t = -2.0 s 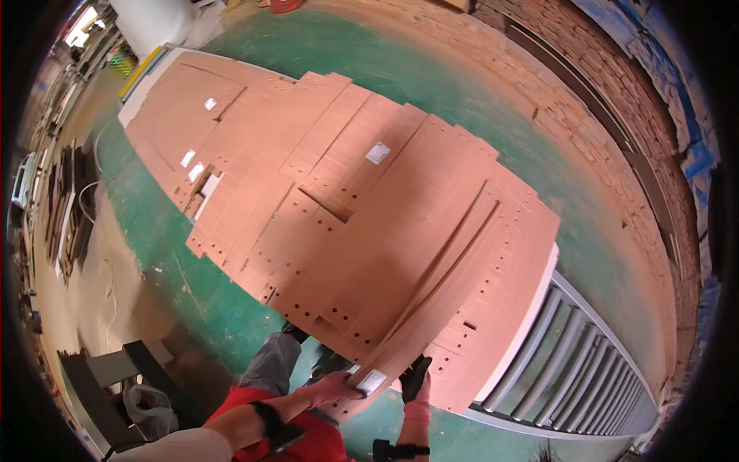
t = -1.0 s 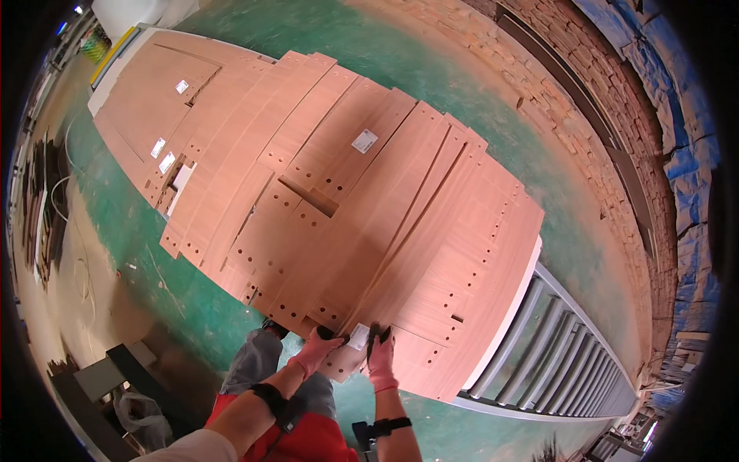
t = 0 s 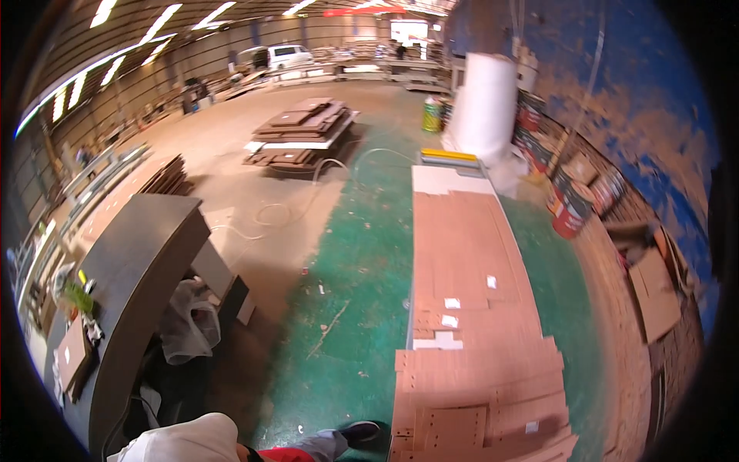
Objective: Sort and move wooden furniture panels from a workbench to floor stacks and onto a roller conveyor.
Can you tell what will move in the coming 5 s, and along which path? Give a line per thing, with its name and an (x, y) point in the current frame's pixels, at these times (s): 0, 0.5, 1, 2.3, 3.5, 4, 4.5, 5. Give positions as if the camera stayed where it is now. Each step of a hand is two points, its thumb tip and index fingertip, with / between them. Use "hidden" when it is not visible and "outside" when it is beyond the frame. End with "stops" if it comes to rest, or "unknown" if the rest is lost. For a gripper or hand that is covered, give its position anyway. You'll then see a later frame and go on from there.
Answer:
bundle of long narrow wooden panels with white label: (411, 456) (325, 292) (153, 277) (119, 257) stops
stack of long narrow drilled wooden panels: hidden hidden hidden hidden (519, 452) (506, 460) (511, 447) (511, 447)
long narrow drilled wooden panel: (473, 359) (473, 359) (473, 359) (473, 359) (473, 359) (473, 359) (469, 365) (462, 379)
left hand: outside (294, 445)/(290, 424) (200, 387)/(201, 384) (264, 358)/(277, 364) outside outside (383, 357)/(380, 358) (394, 381)/(396, 383)
right hand: (439, 448)/(428, 445) (329, 361)/(326, 368) (173, 319)/(176, 322) outside outside outside outside (454, 395)/(453, 390)

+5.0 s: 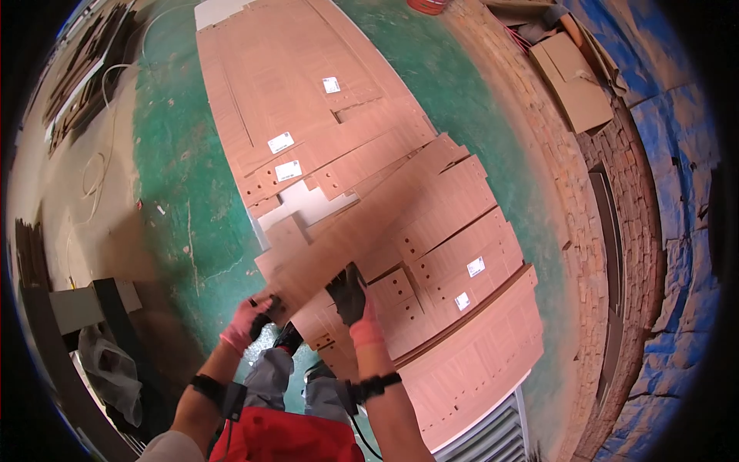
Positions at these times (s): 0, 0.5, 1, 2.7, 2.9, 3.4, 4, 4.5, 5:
stack of long narrow drilled wooden panels: (468, 329) (468, 329) hidden (452, 341) (453, 335) (420, 350) (433, 382) (289, 403) hidden
long narrow drilled wooden panel: (352, 237) (378, 236) (386, 240) hidden hidden hidden hidden hidden hidden
left hand: (267, 296)/(274, 290) (284, 300)/(278, 288) (307, 287)/(292, 267) (370, 393)/(360, 362) (378, 389)/(366, 360) (341, 413)/(335, 388) (355, 448)/(329, 422) outside/(252, 445) outside/(171, 448)
right hand: (348, 277)/(345, 265) (354, 276)/(353, 270) (353, 329)/(350, 326) (427, 383)/(425, 376) (411, 378)/(403, 371) (375, 399)/(373, 391) (455, 373)/(438, 353) (358, 364)/(335, 339) (71, 363)/(81, 350)

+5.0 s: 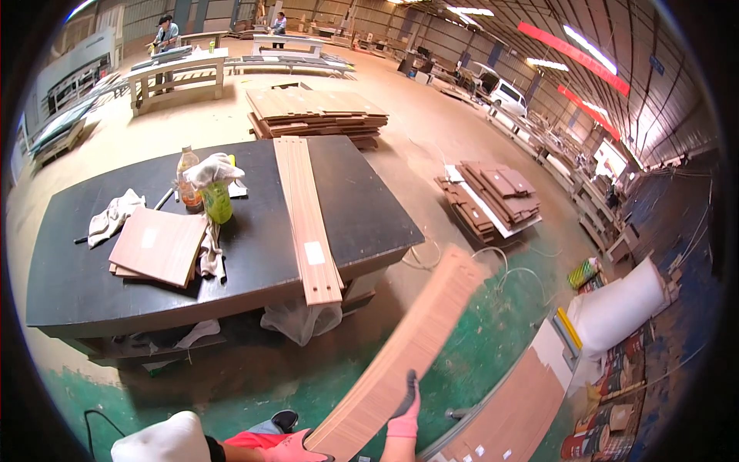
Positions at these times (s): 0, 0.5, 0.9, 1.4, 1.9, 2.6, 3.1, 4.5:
stack of long narrow drilled wooden panels: (404, 352) (359, 293) (349, 235) (348, 224) (319, 207) (315, 209) hidden hidden
left hand: (329, 458)/(325, 435) (373, 389)/(364, 381) (367, 289)/(367, 293) (405, 296)/(383, 286) (329, 279)/(336, 264) (320, 348)/(324, 358) (385, 383)/(380, 388) (407, 328)/(407, 335)
right hand: (414, 376)/(404, 369) (370, 281)/(362, 291) (444, 340)/(431, 337) (420, 364)/(400, 371) (426, 397)/(411, 398) outside outside (405, 432)/(397, 437)

